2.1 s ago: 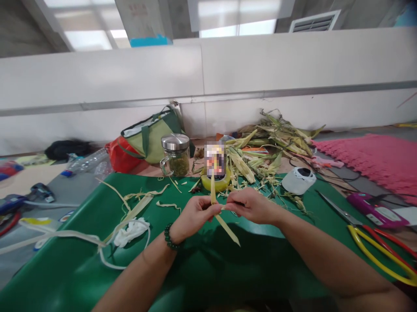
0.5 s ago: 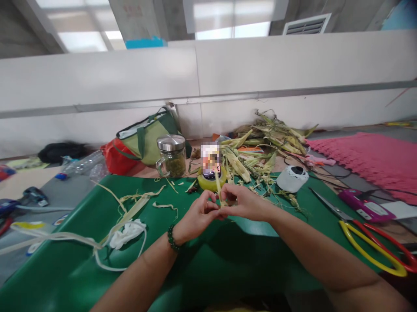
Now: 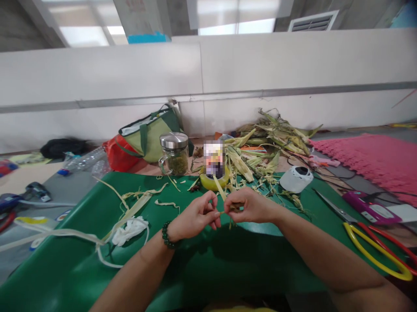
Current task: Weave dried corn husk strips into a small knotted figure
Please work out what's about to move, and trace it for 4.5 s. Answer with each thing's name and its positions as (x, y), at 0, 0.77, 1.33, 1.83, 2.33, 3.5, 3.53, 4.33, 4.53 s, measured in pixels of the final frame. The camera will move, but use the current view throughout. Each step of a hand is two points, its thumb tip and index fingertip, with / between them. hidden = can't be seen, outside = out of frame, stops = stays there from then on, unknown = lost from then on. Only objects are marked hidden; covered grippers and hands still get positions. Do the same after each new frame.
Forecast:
knotted corn husk strips: (225, 208) (219, 201) (222, 211) (219, 210) (225, 213) (220, 206) (219, 205) (215, 201) (212, 200)
left hand: (227, 213)/(217, 210) (224, 201)/(226, 203) (225, 211)/(221, 224) (226, 209)/(221, 223) (233, 217)/(227, 228) unknown
right hand: (234, 215)/(227, 218) (223, 209)/(228, 204) (226, 212)/(235, 212) (226, 214)/(233, 218) (221, 216)/(225, 211) (218, 213)/(222, 204) (218, 211)/(224, 202) (222, 206)/(233, 210) (224, 207)/(234, 208)

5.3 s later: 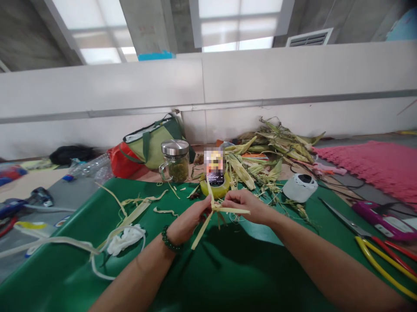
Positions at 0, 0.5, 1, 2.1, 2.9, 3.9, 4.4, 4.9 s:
knotted corn husk strips: (214, 208) (216, 209) (217, 210) (216, 225) (211, 210) (213, 207) (215, 208) (217, 210)
left hand: (215, 195)/(223, 210) (222, 210)/(226, 212) (218, 208)/(217, 223) (222, 222)/(213, 237) (218, 200)/(213, 206) (217, 197)/(219, 208) (214, 199)/(209, 211) (214, 202)/(213, 210)
right hand: (219, 203)/(231, 211) (224, 212)/(231, 215) (225, 211)/(232, 215) (226, 227)/(239, 230) (213, 222)/(233, 228) (216, 208)/(218, 214) (218, 209)/(222, 213) (221, 203)/(227, 212)

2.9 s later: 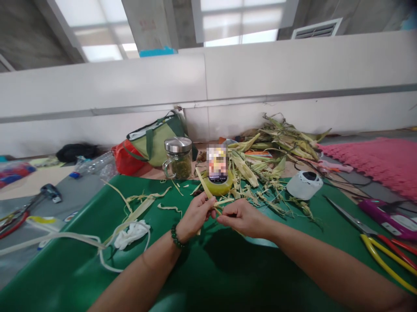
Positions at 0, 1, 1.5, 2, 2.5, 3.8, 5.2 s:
knotted corn husk strips: (214, 206) (217, 204) (218, 205) (220, 207) (222, 204) (220, 209) (223, 221)
left hand: (221, 197)/(217, 202) (220, 194)/(222, 205) (218, 195)/(213, 208) (218, 199)/(217, 207) (218, 204)/(225, 198) (220, 216)/(222, 223) (222, 226)/(225, 230)
right hand: (217, 218)/(237, 224) (220, 204)/(222, 211) (222, 206)/(225, 209) (225, 199)/(231, 209) (227, 204)/(222, 202) (228, 213)/(227, 216) (228, 218)/(230, 223)

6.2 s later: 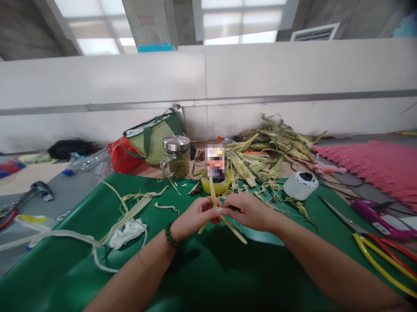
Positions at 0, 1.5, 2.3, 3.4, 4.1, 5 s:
knotted corn husk strips: (218, 211) (217, 211) (221, 201) (220, 203) (222, 211) (222, 206)
left hand: (226, 212)/(223, 213) (224, 202)/(222, 216) (228, 212)/(221, 194) (224, 199)/(219, 207) (226, 209)/(221, 218) (229, 209)/(228, 213)
right hand: (221, 211)/(227, 216) (224, 206)/(229, 213) (224, 198)/(224, 203) (225, 199)/(223, 200) (226, 212)/(229, 215) (227, 200)/(230, 200)

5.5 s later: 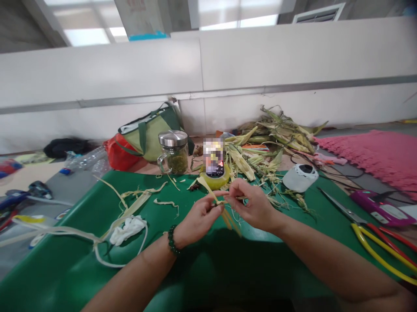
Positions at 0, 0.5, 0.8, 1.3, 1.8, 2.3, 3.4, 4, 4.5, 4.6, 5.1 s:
knotted corn husk strips: (218, 203) (215, 200) (215, 200) (211, 200) (217, 193) (216, 194) (209, 200) (207, 198) (202, 199) (201, 198) (209, 201)
left hand: (227, 204)/(230, 206) (225, 200)/(221, 206) (220, 194)/(215, 208) (216, 196)/(216, 206) (210, 205)/(216, 181) (222, 199)/(218, 186) (217, 193)/(216, 204) (210, 185)/(210, 199) (203, 183)/(199, 199) (202, 182)/(200, 198) (207, 186)/(209, 193)
right hand: (227, 196)/(233, 199) (229, 197)/(232, 200) (222, 202)/(227, 205) (232, 209)/(234, 217) (223, 194)/(225, 203) (220, 196)/(223, 205) (221, 204)/(225, 211) (218, 212)/(225, 219) (216, 214)/(221, 222) (215, 213)/(221, 221) (212, 206)/(221, 218)

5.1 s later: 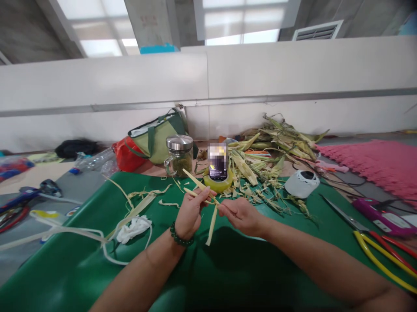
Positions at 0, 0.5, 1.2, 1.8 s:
left hand: (213, 188)/(214, 195) (219, 192)/(220, 191) (217, 198)/(222, 195) (226, 200)/(222, 198)
right hand: (217, 207)/(225, 220) (214, 201)/(222, 213) (225, 203)/(232, 214) (220, 201)/(225, 204)

